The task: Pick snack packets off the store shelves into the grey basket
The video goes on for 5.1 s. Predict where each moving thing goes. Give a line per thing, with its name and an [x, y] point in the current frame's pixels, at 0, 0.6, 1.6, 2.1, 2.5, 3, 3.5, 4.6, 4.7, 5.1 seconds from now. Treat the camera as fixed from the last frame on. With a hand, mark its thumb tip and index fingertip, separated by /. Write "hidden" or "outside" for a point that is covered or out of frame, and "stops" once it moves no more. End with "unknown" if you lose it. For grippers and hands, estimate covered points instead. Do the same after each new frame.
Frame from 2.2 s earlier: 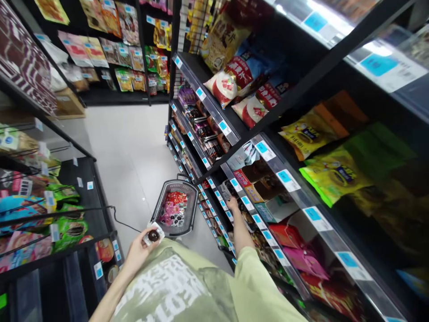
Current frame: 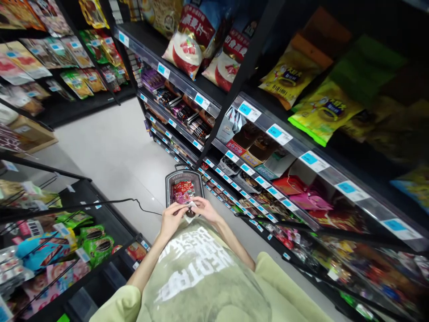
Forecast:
white packet with dark round snack: [190, 209] [222, 182] [216, 227] [199, 217] [190, 212] [178, 204] [178, 208] [180, 212] [181, 213] [184, 216]
left hand: [187, 207]/[188, 207] [183, 209]/[185, 205] [162, 244]/[162, 249] unknown
right hand: [192, 209]/[190, 202] [221, 181]/[223, 182] [212, 224]/[212, 224] [198, 217]/[196, 216] [189, 213]/[187, 209] [179, 205]/[178, 201] [178, 208]/[177, 205] [181, 215]/[180, 213] unknown

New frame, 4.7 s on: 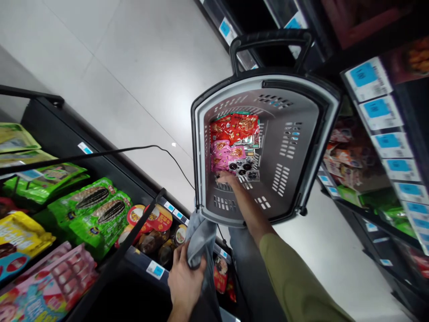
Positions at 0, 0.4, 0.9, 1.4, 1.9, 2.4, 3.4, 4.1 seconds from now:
white packet with dark round snack: [219, 179] [226, 195] [228, 209] [235, 306] hidden hidden hidden hidden
left hand: [199, 254]/[191, 242] [203, 259]/[192, 246] [200, 271]/[189, 260] [212, 310]/[203, 286] unknown

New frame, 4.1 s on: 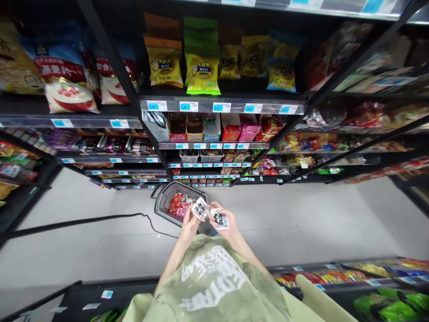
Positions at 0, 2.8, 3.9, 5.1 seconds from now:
white packet with dark round snack: [200, 209] [205, 213] [206, 202] [206, 194]
left hand: [197, 212]/[197, 203] [206, 217]/[210, 209] [203, 209]/[204, 198] [202, 196]/[197, 189]
right hand: [217, 212]/[213, 204] [208, 204]/[202, 203] [212, 196]/[209, 198] [219, 189]/[214, 193]

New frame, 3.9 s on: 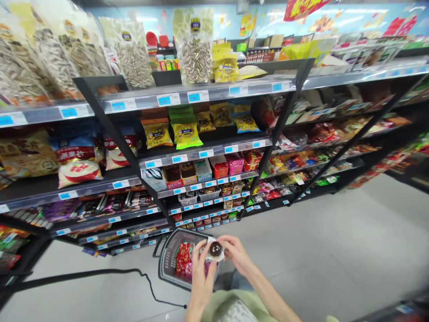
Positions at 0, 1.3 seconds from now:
white packet with dark round snack: [214, 250] [213, 240]
left hand: [213, 260]/[212, 245] [210, 244]/[203, 235]
right hand: [219, 242]/[217, 244] [224, 232]/[221, 237]

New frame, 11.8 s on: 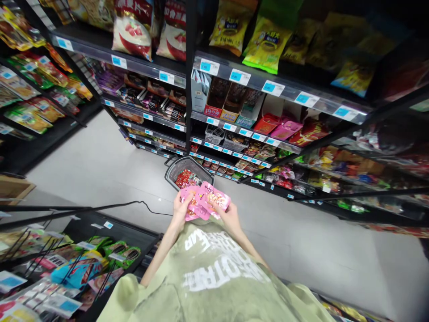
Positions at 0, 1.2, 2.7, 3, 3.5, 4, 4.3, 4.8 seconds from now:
bunch of pink snack packets: [202, 201] [206, 198] [194, 202] [206, 203] [209, 199] [201, 208] [207, 210] [209, 210]
left hand: [193, 195]/[190, 191] [192, 194]/[189, 191] [194, 200]/[191, 192] [198, 205]/[194, 190] [200, 200]/[196, 188] [203, 202]/[200, 196] [203, 205]/[204, 189] [207, 206]/[197, 185]
right hand: [212, 205]/[212, 202] [221, 202]/[223, 195] [291, 202]/[286, 204] [226, 204]/[224, 207] [218, 202]/[218, 195] [204, 217]/[215, 224] [210, 209]/[212, 204] [218, 208]/[216, 204]

